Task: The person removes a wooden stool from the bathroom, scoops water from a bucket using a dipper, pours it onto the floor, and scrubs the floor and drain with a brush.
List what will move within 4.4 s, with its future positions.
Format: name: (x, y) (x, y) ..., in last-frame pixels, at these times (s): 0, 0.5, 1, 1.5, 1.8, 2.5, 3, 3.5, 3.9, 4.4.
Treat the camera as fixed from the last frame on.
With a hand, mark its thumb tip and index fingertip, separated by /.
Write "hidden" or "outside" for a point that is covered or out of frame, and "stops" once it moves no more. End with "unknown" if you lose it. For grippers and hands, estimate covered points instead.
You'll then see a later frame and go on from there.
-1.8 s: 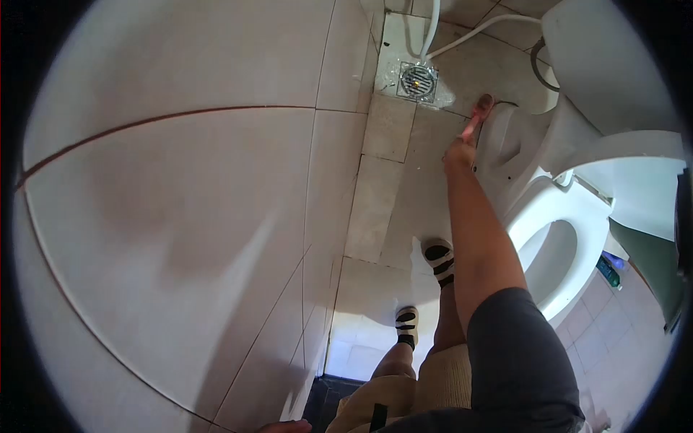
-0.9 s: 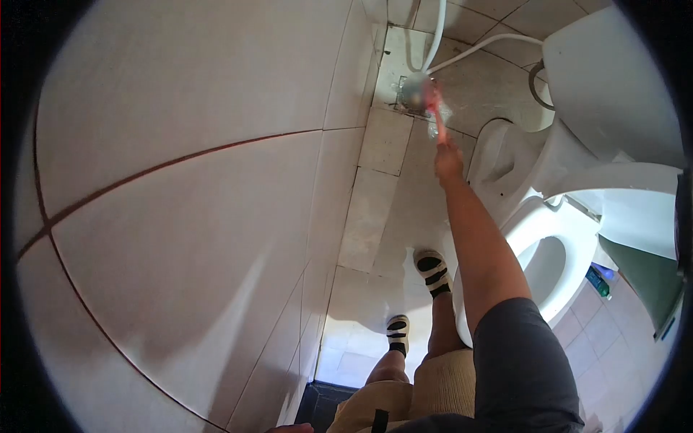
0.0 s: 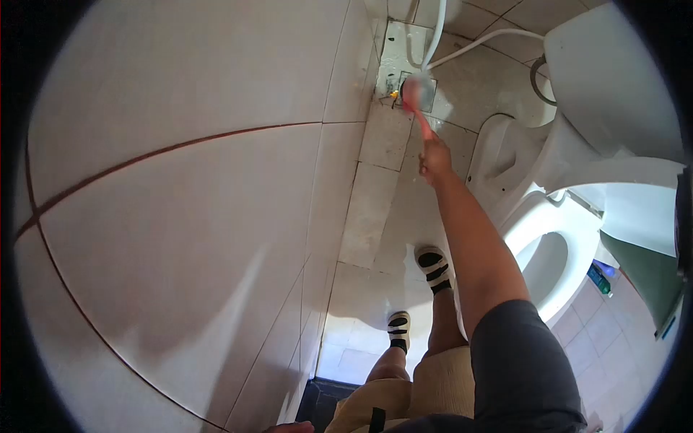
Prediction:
pink long-handled scrub brush: (420, 118) (423, 119) (431, 119) (441, 119) (435, 125) (410, 196) (439, 115) (418, 119) (413, 116) (413, 117)
right hand: (428, 139)/(426, 131) (428, 141)/(426, 132) (434, 142)/(433, 134) (444, 147)/(443, 140) (434, 148)/(437, 142) (404, 234)/(405, 229) (431, 139)/(442, 131) (431, 137)/(432, 127) (418, 132)/(415, 126) (416, 135)/(411, 148)

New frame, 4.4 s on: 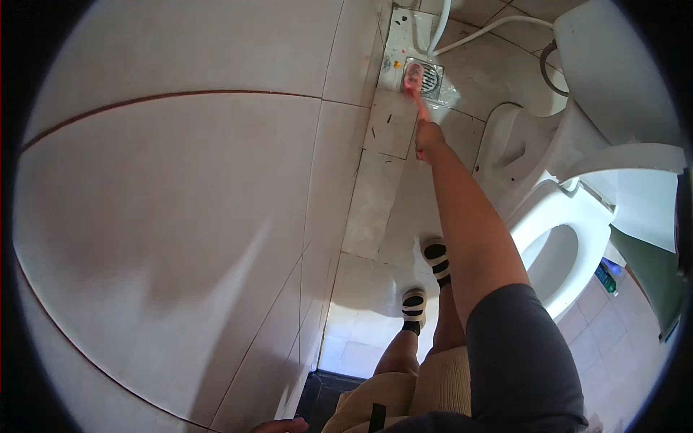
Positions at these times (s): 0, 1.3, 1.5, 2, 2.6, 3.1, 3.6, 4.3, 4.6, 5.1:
pink long-handled scrub brush: (419, 102) (420, 106) (438, 104) (424, 110) (423, 104) (408, 108) (413, 109) (379, 212) (393, 195) (393, 209)
right hand: (423, 120)/(418, 134) (430, 126)/(429, 139) (442, 124)/(439, 137) (436, 128)/(433, 143) (431, 124)/(430, 139) (422, 129)/(420, 145) (421, 131)/(419, 144) (376, 252)/(379, 254) (392, 233)/(399, 233) (399, 246)/(406, 245)

